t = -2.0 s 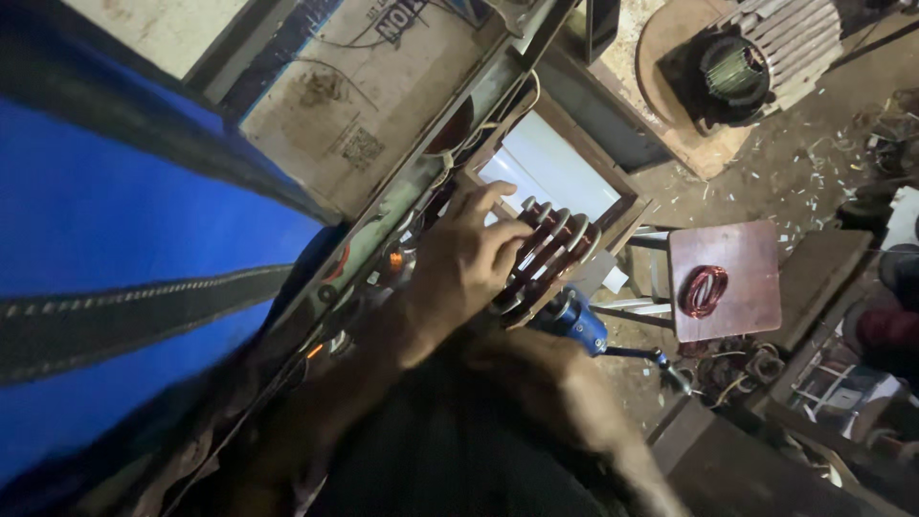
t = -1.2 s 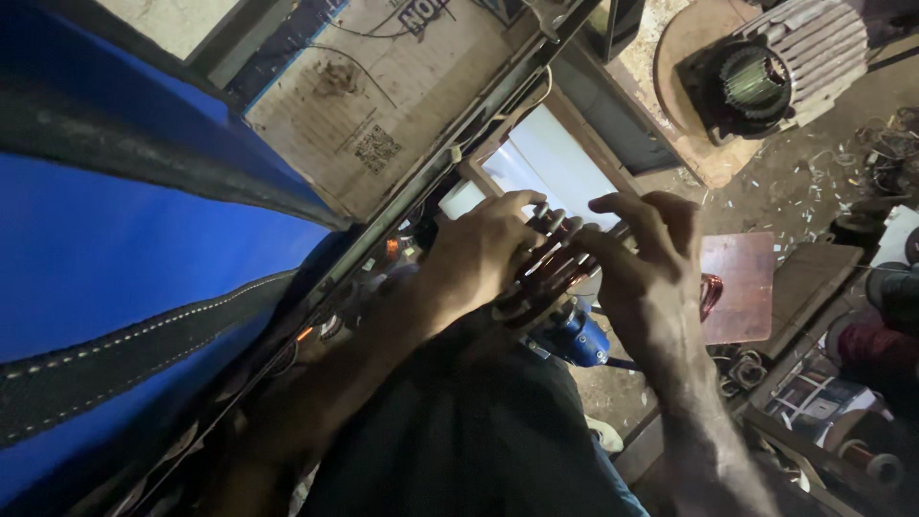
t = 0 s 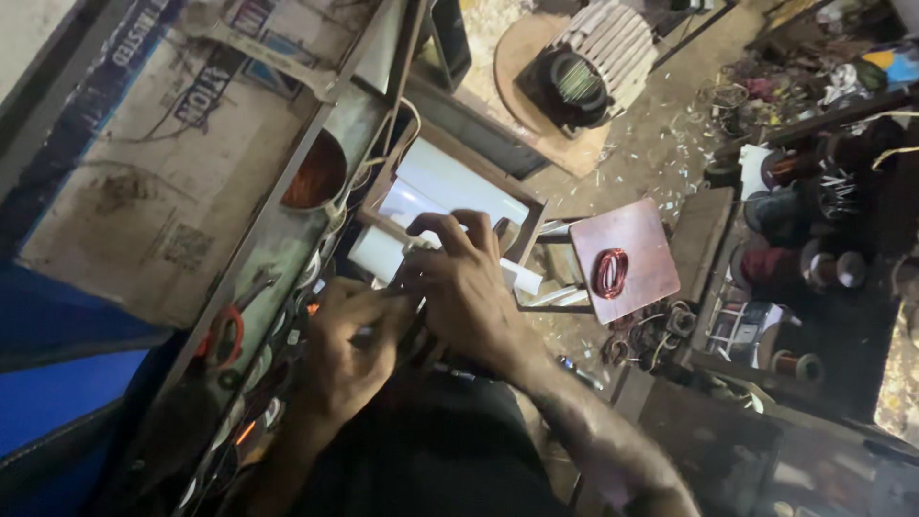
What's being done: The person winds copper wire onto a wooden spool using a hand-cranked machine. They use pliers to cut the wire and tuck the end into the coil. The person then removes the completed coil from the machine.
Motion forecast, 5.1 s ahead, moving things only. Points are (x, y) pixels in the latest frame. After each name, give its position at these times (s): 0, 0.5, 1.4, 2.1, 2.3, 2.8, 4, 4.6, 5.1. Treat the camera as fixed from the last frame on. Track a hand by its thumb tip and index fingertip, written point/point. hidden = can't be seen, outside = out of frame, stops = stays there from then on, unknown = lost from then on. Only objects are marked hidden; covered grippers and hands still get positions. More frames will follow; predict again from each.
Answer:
stepped winding spool with copper coil: (414, 294) (420, 284) (433, 276) (435, 284) stops
short thin piece of wire: (144, 172) (144, 172) (144, 172) (144, 172) (144, 172) (185, 166) (376, 341) (376, 374) (320, 385)
left hand: (402, 308)/(405, 291) (395, 300)/(396, 272) (401, 298)/(399, 269) (353, 283)/(334, 265) (335, 288)/(319, 269) (327, 282)/(309, 263) (368, 368)/(377, 341) (350, 400)/(362, 378) (277, 415)/(279, 393)
right hand: (415, 289)/(402, 271) (422, 303)/(414, 277) (432, 309)/(422, 283) (246, 175)/(248, 151) (185, 197)/(213, 179) (201, 161)/(199, 136) (405, 354)/(385, 327) (399, 402)/(391, 371) (457, 370)/(438, 348)

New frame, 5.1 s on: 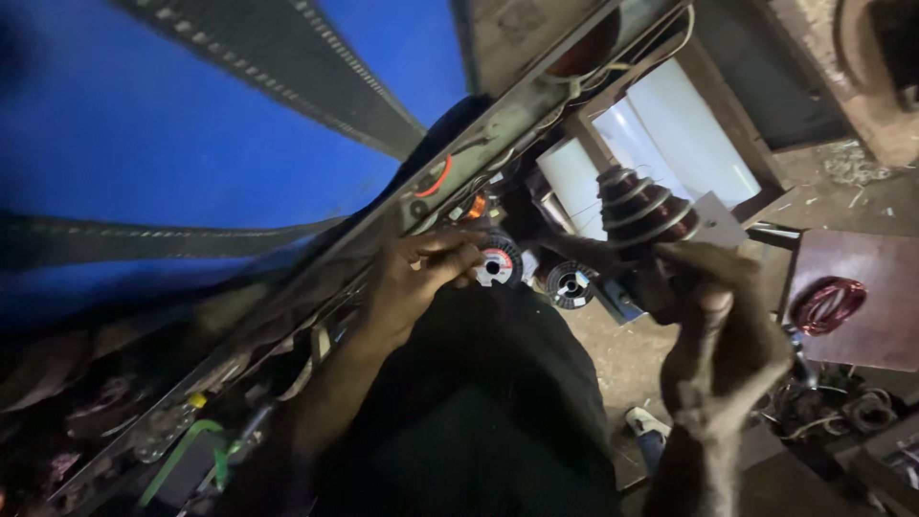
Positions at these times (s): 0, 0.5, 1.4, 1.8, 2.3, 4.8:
red-handled cutting pliers: (437, 171) hidden hidden hidden (556, 408) hidden
short thin piece of wire: (538, 241) (444, 271) (425, 298) (420, 271) (520, 299) (678, 123)
left hand: (476, 255)/(482, 238) (444, 291)/(450, 277) (419, 311)/(431, 294) (414, 293)/(425, 270) (505, 298)/(522, 288) (658, 141)/(667, 115)
right hand: (706, 287)/(681, 259) (472, 279)/(457, 246) (443, 182)/(442, 176) (422, 187)/(430, 177) (552, 431)/(558, 401) (794, 80)/(773, 39)

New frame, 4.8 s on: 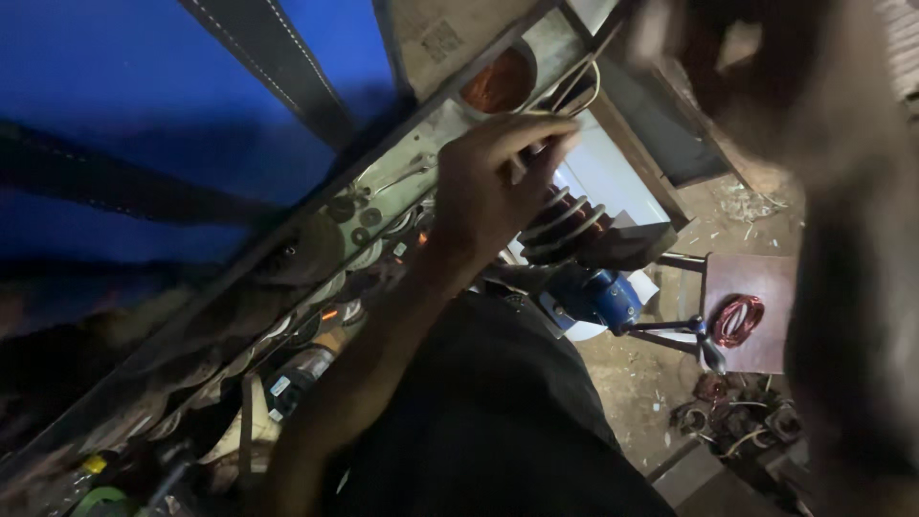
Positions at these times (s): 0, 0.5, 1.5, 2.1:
stepped winding spool with copper coil: (564, 230) (564, 230) (592, 226) (580, 226)
short thin piece of wire: (577, 126) (593, 162) (618, 221) (600, 198)
left hand: (564, 145)/(569, 123) (611, 147)/(620, 132) (571, 206)/(575, 198) (576, 195)/(596, 199)
right hand: (652, 80)/(632, 48) (680, 184)/(670, 173) (667, 246)/(635, 223) (659, 233)/(603, 202)

